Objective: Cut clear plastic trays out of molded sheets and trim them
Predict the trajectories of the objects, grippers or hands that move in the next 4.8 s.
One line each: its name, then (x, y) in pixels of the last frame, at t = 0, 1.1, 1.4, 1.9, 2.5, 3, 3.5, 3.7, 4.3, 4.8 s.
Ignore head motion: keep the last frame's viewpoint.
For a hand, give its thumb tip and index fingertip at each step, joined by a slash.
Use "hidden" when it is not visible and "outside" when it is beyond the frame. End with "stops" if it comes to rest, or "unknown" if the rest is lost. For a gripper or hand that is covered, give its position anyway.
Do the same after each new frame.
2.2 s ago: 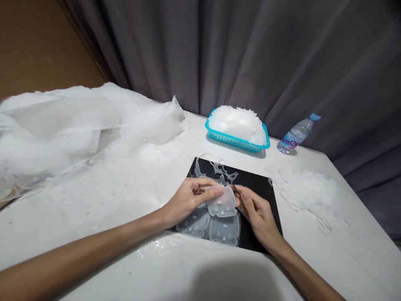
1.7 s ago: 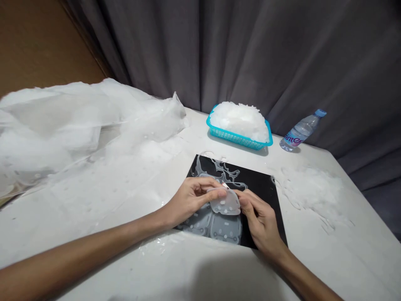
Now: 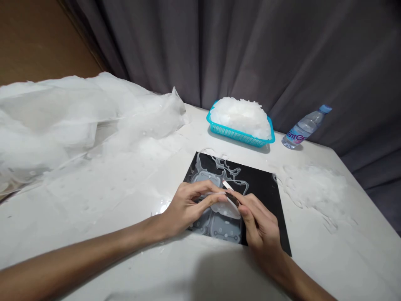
small red-handled snips: (234, 200) (242, 193) (249, 184) (262, 169) (241, 188) (237, 192) stops
left hand: (223, 197)/(227, 198) (225, 197)/(226, 199) (226, 197)/(227, 199) (228, 189)/(227, 185) (228, 191)/(222, 189) (229, 193)/(223, 191) stops
right hand: (241, 208)/(228, 191) (246, 200)/(232, 189) (254, 188)/(241, 181) (264, 172)/(260, 167) (245, 191)/(232, 190) (243, 196)/(229, 189) stops

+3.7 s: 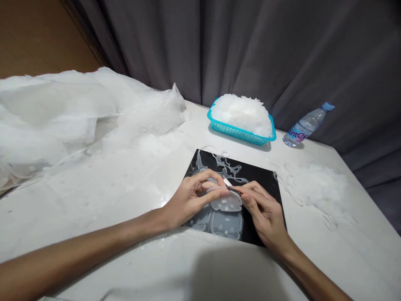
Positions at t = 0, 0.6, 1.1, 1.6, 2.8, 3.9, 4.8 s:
small red-handled snips: (237, 191) (237, 191) (237, 190) (238, 190) (270, 166) (282, 167) (286, 171)
flat white craft knife: (229, 183) (229, 183) (229, 183) (229, 183) (229, 183) (229, 183) (241, 199)
clear plastic tray: (226, 201) (226, 200) (225, 199) (225, 199) (223, 200) (225, 188) (224, 182)
left hand: (228, 192)/(223, 188) (227, 191)/(223, 188) (228, 191)/(222, 188) (228, 191)/(222, 188) (229, 188)/(224, 179) (211, 155)/(228, 172) (206, 149)/(223, 162)
right hand: (243, 195)/(229, 187) (242, 195)/(229, 187) (241, 196)/(229, 188) (242, 195)/(230, 187) (273, 165)/(264, 166) (287, 168)/(284, 170) (241, 201)/(236, 182)

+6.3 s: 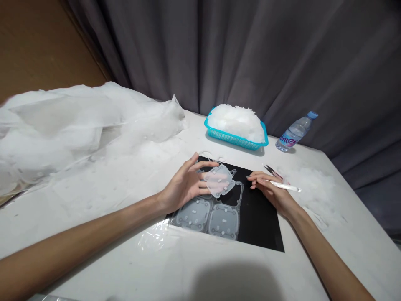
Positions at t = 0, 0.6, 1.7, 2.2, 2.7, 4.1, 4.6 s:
flat white craft knife: (280, 185) (276, 185) (275, 187) (275, 187) (281, 186) (226, 211) (215, 204)
clear plastic tray: (220, 181) (221, 182) (221, 184) (222, 188) (225, 150) hidden hidden
left hand: (200, 153)/(219, 165) (205, 161)/(220, 168) (198, 152)/(222, 170) (208, 161)/(224, 173) (234, 144)/(229, 141) (209, 211)/(212, 186) (205, 209)/(208, 183)
right hand: (256, 180)/(251, 180) (255, 176)/(249, 176) (249, 182)/(247, 181) (249, 182)/(247, 182) (249, 177)/(245, 180) (211, 205)/(211, 207) (208, 203)/(204, 204)

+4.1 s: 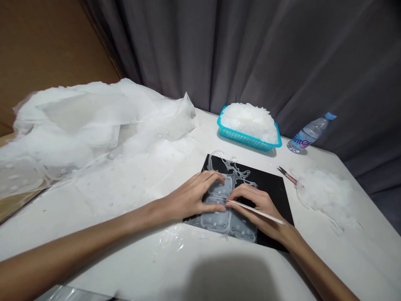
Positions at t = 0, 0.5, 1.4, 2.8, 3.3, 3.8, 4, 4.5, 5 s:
flat white craft knife: (257, 212) (248, 209) (247, 221) (275, 187) (257, 232) (228, 189) (226, 189) (225, 177) (247, 170)
clear plastic tray: (219, 187) (219, 187) (219, 187) (243, 171) (216, 191) (214, 188) (214, 192) (219, 189) (222, 186)
clear molded plastic sheet: (230, 206) (230, 206) (230, 206) (228, 195) (226, 203) (226, 203) (226, 203) (227, 201) (232, 194)
left hand: (227, 210)/(227, 185) (222, 208)/(224, 182) (222, 208)/(224, 181) (221, 194)/(210, 195) (223, 182)/(219, 186) (221, 189)/(214, 186) (220, 190)/(211, 187) (214, 195)/(216, 201) (215, 188)/(213, 188)
right hand: (229, 204)/(229, 206) (225, 202)/(222, 203) (224, 205)/(220, 203) (257, 164)/(251, 166) (220, 218)/(208, 204) (218, 175)/(213, 175) (212, 183)/(215, 188) (221, 176)/(221, 178) (232, 162)/(233, 170)

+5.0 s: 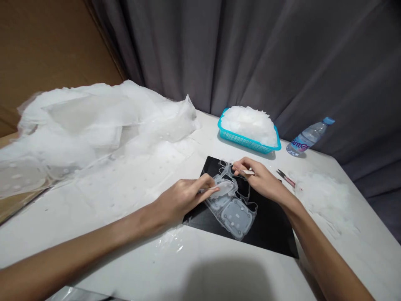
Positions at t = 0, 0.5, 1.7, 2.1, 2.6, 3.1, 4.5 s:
flat white craft knife: (247, 172) (243, 182) (258, 188) (253, 196) (252, 195) (254, 190) (242, 193)
left hand: (216, 190)/(213, 190) (216, 190)/(212, 188) (216, 183)/(215, 187) (216, 183)/(213, 186) (219, 183)/(213, 182) (223, 177)/(218, 179) (219, 191)/(217, 193)
right hand: (233, 164)/(234, 172) (230, 186)/(231, 187) (234, 178)/(230, 176) (229, 186)/(230, 188) (230, 188)/(232, 187) (229, 182)/(224, 166) (227, 190)/(227, 188)

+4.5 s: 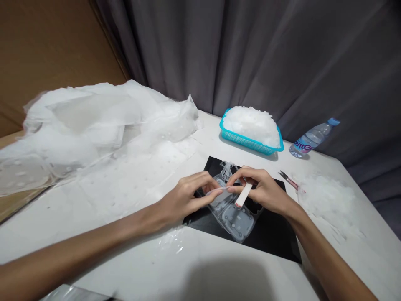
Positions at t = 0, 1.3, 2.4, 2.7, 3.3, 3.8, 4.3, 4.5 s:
flat white craft knife: (244, 195) hidden (280, 223) (277, 226) (270, 235) (269, 238) (268, 245) (278, 202)
clear plastic tray: (237, 222) (237, 222) (237, 222) (237, 222) (237, 222) (237, 222) (247, 192) (256, 181)
clear molded plastic sheet: (231, 203) (233, 190) (235, 181) stops
left hand: (220, 192)/(218, 194) (223, 203)/(229, 186) (235, 232)/(243, 209) stops
right hand: (228, 191)/(228, 189) (297, 106)/(274, 120) (253, 211)/(251, 211) (250, 211)/(248, 213) (247, 212)/(243, 213) (247, 213)/(244, 214) (247, 209)/(238, 196) (266, 178)/(257, 175)

